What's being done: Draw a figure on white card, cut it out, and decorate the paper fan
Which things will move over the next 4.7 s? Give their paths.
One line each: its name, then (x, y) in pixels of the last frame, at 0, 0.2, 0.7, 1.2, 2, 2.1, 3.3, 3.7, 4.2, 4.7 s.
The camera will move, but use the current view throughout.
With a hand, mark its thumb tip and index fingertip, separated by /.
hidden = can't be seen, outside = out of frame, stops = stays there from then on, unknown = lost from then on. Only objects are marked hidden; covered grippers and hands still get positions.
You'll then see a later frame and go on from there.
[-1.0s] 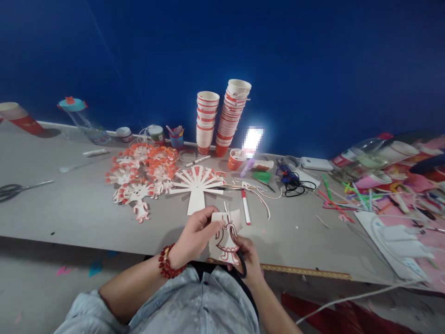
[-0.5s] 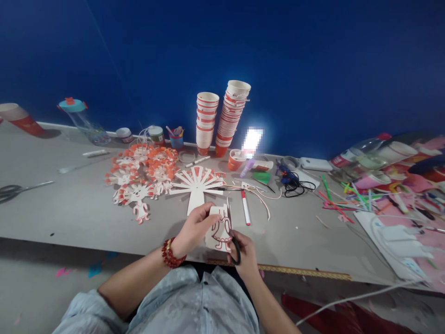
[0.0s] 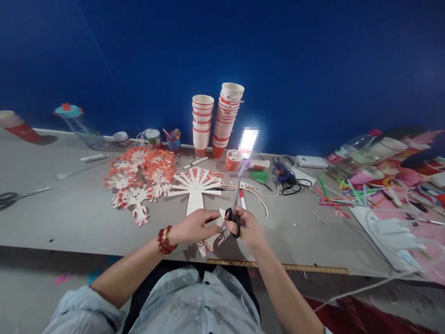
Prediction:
white card with red figure drawing: (212, 235) (212, 231) (213, 221) (210, 217) stops
black-handled scissors: (234, 212) (236, 212) (246, 211) (231, 240) (229, 238) (229, 238) (230, 236) (229, 236) stops
left hand: (221, 226)/(216, 230) (219, 221)/(220, 222) (208, 224)/(214, 217) (211, 215)/(215, 213) stops
right hand: (224, 224)/(227, 220) (224, 223)/(228, 219) (229, 216)/(232, 216) (231, 253)/(226, 254) (225, 249)/(226, 251) (226, 248)/(227, 252) (226, 248)/(233, 253) (226, 247)/(231, 253) (224, 244)/(224, 252) (223, 244)/(222, 253)

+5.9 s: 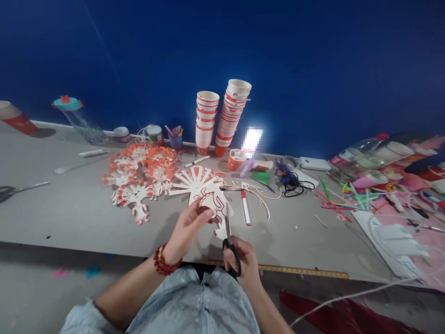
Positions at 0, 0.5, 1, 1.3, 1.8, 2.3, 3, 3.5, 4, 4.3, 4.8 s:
left hand: (212, 209)/(214, 209) (218, 219)/(217, 228) (221, 221)/(217, 230) (221, 220)/(219, 229) (222, 219)/(220, 229) (221, 220)/(219, 229) (221, 220)/(220, 230) (222, 220)/(219, 229) (222, 220)/(216, 230) (220, 217)/(215, 226) (219, 215)/(219, 221)
right hand: (224, 249)/(228, 259) (223, 256)/(229, 260) (226, 258)/(229, 260) (226, 256)/(229, 260) (226, 254)/(231, 260) (226, 254)/(230, 260) (226, 255)/(225, 259) (226, 253)/(227, 258) (226, 252)/(226, 257) (226, 253)/(226, 258) (228, 257)/(224, 258)

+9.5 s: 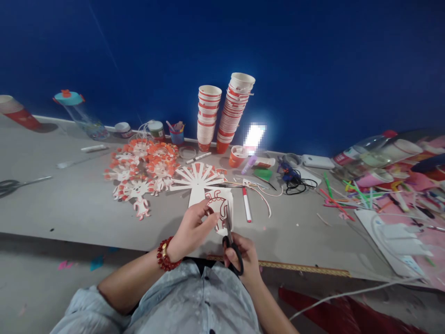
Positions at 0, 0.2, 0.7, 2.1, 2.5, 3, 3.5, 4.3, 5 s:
left hand: (217, 213)/(217, 221) (218, 212)/(217, 220) (217, 212)/(217, 221) (219, 211)/(219, 220) (220, 211)/(218, 219) (220, 207)/(218, 214) (219, 201)/(212, 206) (219, 211)/(220, 201) (221, 215)/(227, 212)
right hand: (227, 250)/(226, 255) (227, 249)/(227, 256) (227, 247)/(227, 255) (225, 243)/(227, 255) (226, 244)/(226, 256) (223, 239)/(225, 251) (225, 246)/(228, 262) (223, 253)/(225, 265) (231, 253)/(232, 261)

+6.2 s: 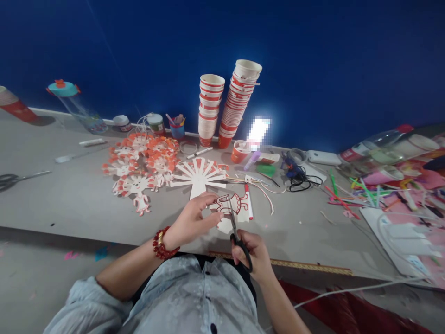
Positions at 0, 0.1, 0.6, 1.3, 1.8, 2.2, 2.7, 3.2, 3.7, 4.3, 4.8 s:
left hand: (225, 211)/(230, 211) (225, 212)/(230, 209) (224, 212)/(226, 211) (224, 213)/(230, 207) (223, 211)/(227, 206) (217, 209)/(221, 205) (220, 214)/(224, 220) (220, 210)/(222, 216) (221, 210)/(222, 215) (221, 206)/(222, 212) (222, 206)/(223, 212)
right hand: (233, 247)/(238, 255) (233, 247)/(240, 254) (231, 249)/(243, 256) (232, 249)/(232, 256) (232, 250)/(239, 257) (232, 247)/(235, 255) (231, 249)/(230, 258) (228, 255)/(227, 258) (232, 254)/(231, 259) (233, 254)/(232, 264) (234, 255)/(231, 262)

